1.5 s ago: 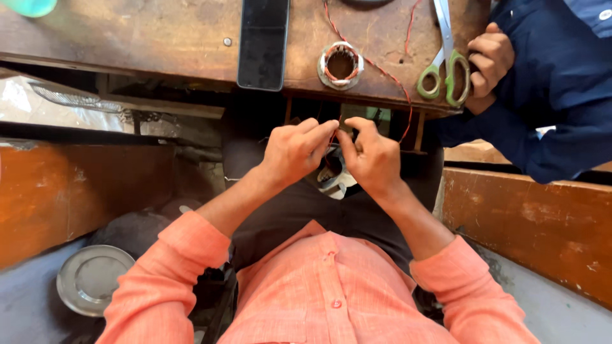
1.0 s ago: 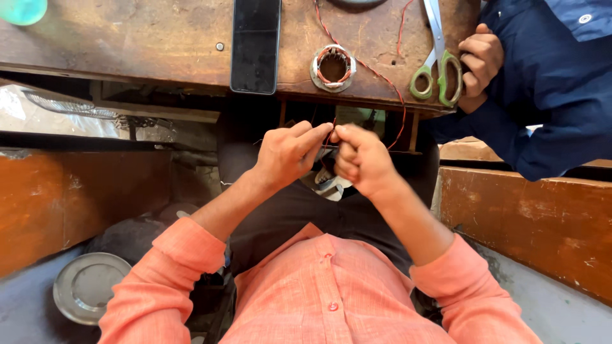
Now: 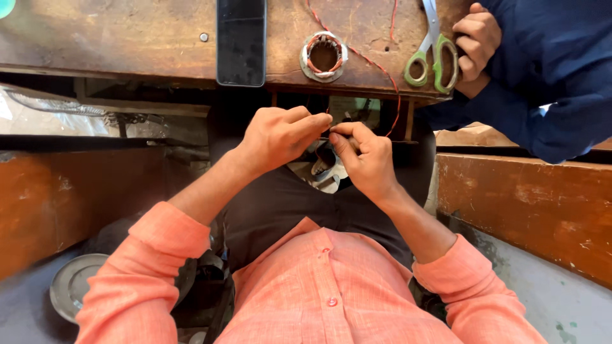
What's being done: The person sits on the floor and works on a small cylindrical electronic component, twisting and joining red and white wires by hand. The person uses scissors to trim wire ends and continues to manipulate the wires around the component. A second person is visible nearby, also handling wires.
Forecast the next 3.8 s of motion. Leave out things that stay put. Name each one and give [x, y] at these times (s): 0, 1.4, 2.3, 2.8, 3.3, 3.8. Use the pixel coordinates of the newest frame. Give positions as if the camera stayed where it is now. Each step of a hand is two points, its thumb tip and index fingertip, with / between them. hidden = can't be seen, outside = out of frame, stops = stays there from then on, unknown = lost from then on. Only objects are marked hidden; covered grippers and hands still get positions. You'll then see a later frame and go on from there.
red lead wire: [328, 132] [330, 131] [317, 121] stops
left hand: [323, 132]/[328, 120] [324, 134]/[322, 123] [314, 129]/[304, 115] [301, 128]/[305, 119] stops
right hand: [335, 138]/[337, 133] [336, 127]/[338, 124] [353, 110]/[354, 105] [314, 123]/[316, 119] [314, 114]/[308, 132] [322, 112]/[314, 132]

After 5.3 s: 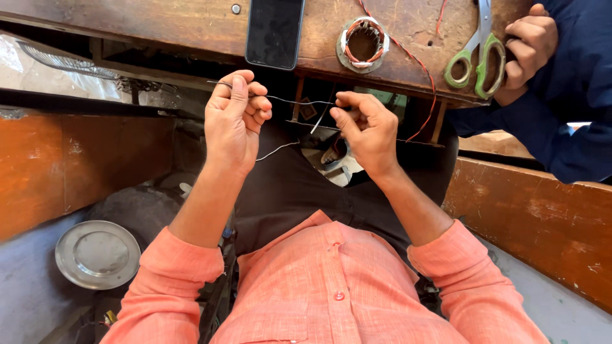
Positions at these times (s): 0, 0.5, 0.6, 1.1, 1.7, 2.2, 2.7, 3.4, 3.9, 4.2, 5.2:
green-handled scissors: [483, 36] [483, 36] [483, 36] [483, 36] [484, 26] [459, 75] [304, 173] [307, 174] [324, 163] [325, 166] [324, 173]
white insulating sleeve: [319, 119] [319, 119] [319, 119] [319, 119] [326, 120] [292, 124] [304, 119] [303, 118] [312, 111] [313, 113] [299, 108]
left hand: [235, 79]/[248, 78] [238, 69]/[244, 78] [243, 67]/[244, 85] [239, 144]/[217, 133] [315, 125]/[313, 120] [277, 123]/[275, 117] [270, 126]/[269, 121] [281, 120]/[284, 115] [273, 125]/[275, 123] [284, 134]/[288, 133] [272, 124]/[267, 129]
right hand: [334, 112]/[339, 97] [341, 103]/[335, 109] [344, 97]/[337, 109] [466, 98]/[477, 80] [474, 61]/[500, 34] [474, 77]/[448, 77] [305, 201]/[291, 175] [317, 191]/[291, 174] [308, 201]/[324, 169] [308, 205]/[326, 168] [335, 196]/[313, 180]

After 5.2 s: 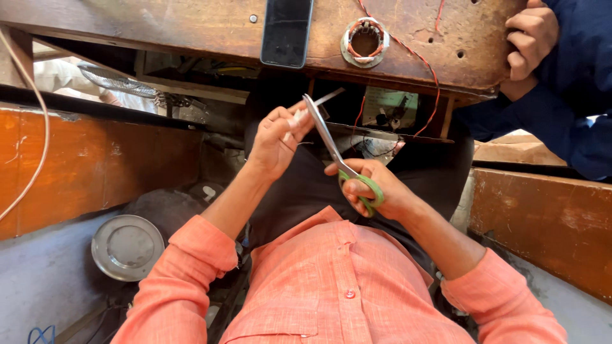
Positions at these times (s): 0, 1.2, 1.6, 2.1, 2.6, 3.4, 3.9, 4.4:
green-handled scissors: [340, 164] [352, 154] [359, 163] [472, 37] [483, 53] stops
white insulating sleeve: [318, 102] [335, 120] [328, 131] [346, 143] [365, 125] [329, 137] [384, 205] [469, 187]
red lead wire: [360, 113] [360, 113] [360, 113] [360, 113] [360, 113] [349, 97] [390, 137] [403, 126]
white lead wire: hidden hidden hidden hidden hidden hidden [374, 105] [381, 120]
left hand: [293, 119]/[289, 124] [318, 129]/[328, 123] [323, 135]/[331, 129] [342, 154]/[341, 129] [315, 85]/[296, 74] [327, 141]/[321, 125] [379, 186]/[414, 169] [415, 196]/[424, 179]
right hand: [350, 185]/[331, 174] [344, 173]/[342, 160] [352, 194]/[351, 165] [462, 79]/[476, 55] [370, 114]/[367, 114] [335, 125]/[326, 130] [387, 196]/[381, 196] [486, 188]/[474, 174]

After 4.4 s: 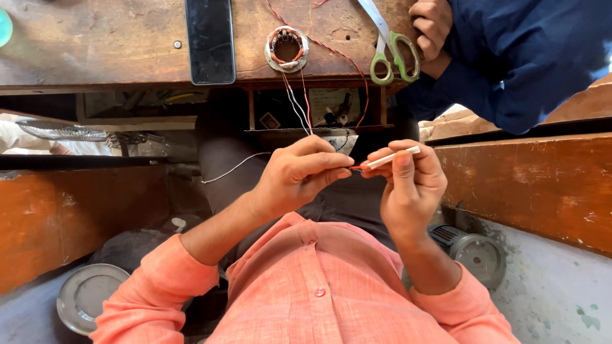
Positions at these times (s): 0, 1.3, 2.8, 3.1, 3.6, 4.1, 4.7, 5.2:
white insulating sleeve: [393, 158] [377, 144] [360, 129] [359, 128] [358, 130] [356, 130] [350, 128] [351, 126]
white insulating sleeve: hidden hidden [376, 138] [378, 138] [374, 138] [372, 138] [351, 137] [353, 133]
red lead wire: [309, 115] [295, 118] stops
white lead wire: [298, 115] [288, 118] stops
left hand: [347, 177]/[350, 160] [341, 172]/[343, 163] [335, 154]/[338, 152] stops
right hand: [406, 155]/[395, 145] [380, 135]/[376, 140] [380, 138]/[376, 136] [383, 136]/[377, 135] [378, 137]/[374, 136] [375, 136]/[372, 136] [363, 138]/[361, 131] [362, 135]/[358, 131]

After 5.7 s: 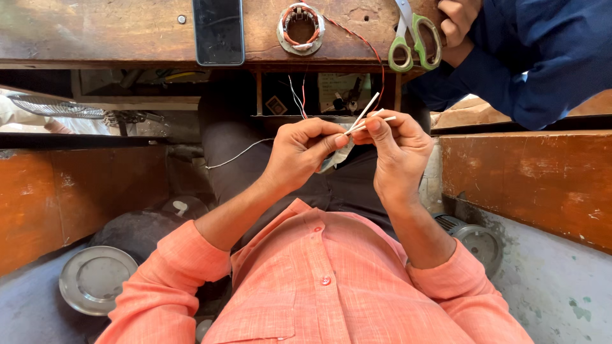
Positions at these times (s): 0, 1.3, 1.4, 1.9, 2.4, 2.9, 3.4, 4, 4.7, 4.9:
white insulating sleeve: [364, 111] [378, 109] [380, 105] [375, 95] [375, 84] [357, 98] [329, 106] [312, 97] [312, 96] [313, 102]
white insulating sleeve: [367, 118] hidden hidden hidden hidden hidden hidden [305, 106] hidden hidden
red lead wire: [304, 97] [302, 90] [306, 88] [397, 87] [403, 75] [379, 93] [347, 136] [323, 134] [318, 116] [319, 119]
white lead wire: [295, 98] [292, 88] [295, 86] [289, 84] [280, 72] [293, 81] [305, 90] [315, 131] hidden hidden
left hand: [343, 139]/[346, 135] [344, 127]/[338, 120] [344, 124]/[341, 112] [343, 110]/[340, 108] [341, 100]/[341, 96] [359, 113]/[364, 89] [355, 174]/[368, 164] [331, 177]/[334, 169] [315, 101]/[315, 87] [311, 96]/[324, 93]
right hand: [376, 121]/[372, 117] [366, 115]/[365, 111] [365, 110]/[365, 107] [364, 100]/[363, 97] [361, 88]/[357, 88] [343, 108]/[348, 102] [310, 97]/[325, 91] [315, 110]/[322, 104] [320, 110]/[323, 101] [320, 110]/[322, 99]

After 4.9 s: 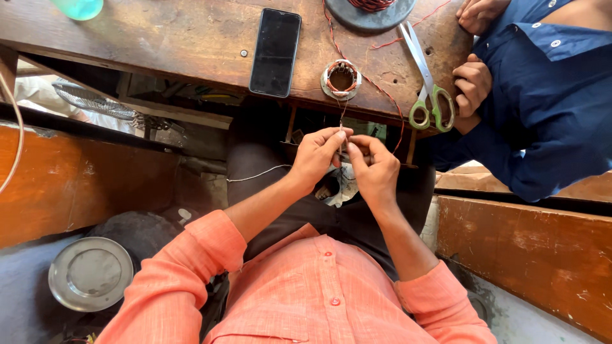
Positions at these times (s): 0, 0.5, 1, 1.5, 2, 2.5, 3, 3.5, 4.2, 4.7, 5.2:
white insulating sleeve: [343, 138] [344, 133] [349, 132] [343, 129] [340, 124] [325, 108] [331, 116] [331, 116] [328, 117] [336, 113] [336, 113]
white insulating sleeve: hidden hidden [339, 138] [338, 151] [340, 147] [342, 142] [345, 138] [345, 126] [355, 121] [341, 119] [341, 119]
white insulating sleeve: hidden hidden hidden hidden hidden hidden hidden hidden [318, 146] [326, 147] [333, 147]
red lead wire: [345, 153] [340, 152] [340, 157] [332, 174] hidden hidden hidden [348, 151] [365, 140] hidden hidden
left hand: [343, 132]/[353, 133] [343, 131]/[353, 131] [332, 119]/[356, 133] [343, 132]/[354, 135] [346, 137]/[354, 140] [330, 125]/[335, 126] [339, 152]/[334, 136] [347, 138]/[354, 141] [320, 132]/[316, 131] [322, 129]/[310, 114] [329, 136]/[332, 136]
right hand: [349, 145]/[351, 137] [345, 147]/[345, 140] [345, 150]/[346, 139] [347, 144]/[355, 140] [342, 152]/[346, 150] [344, 148]/[346, 146] [339, 152]/[339, 148] [345, 160]/[340, 164] [373, 142]/[379, 137] [367, 148]/[372, 141] [329, 161]/[330, 160]

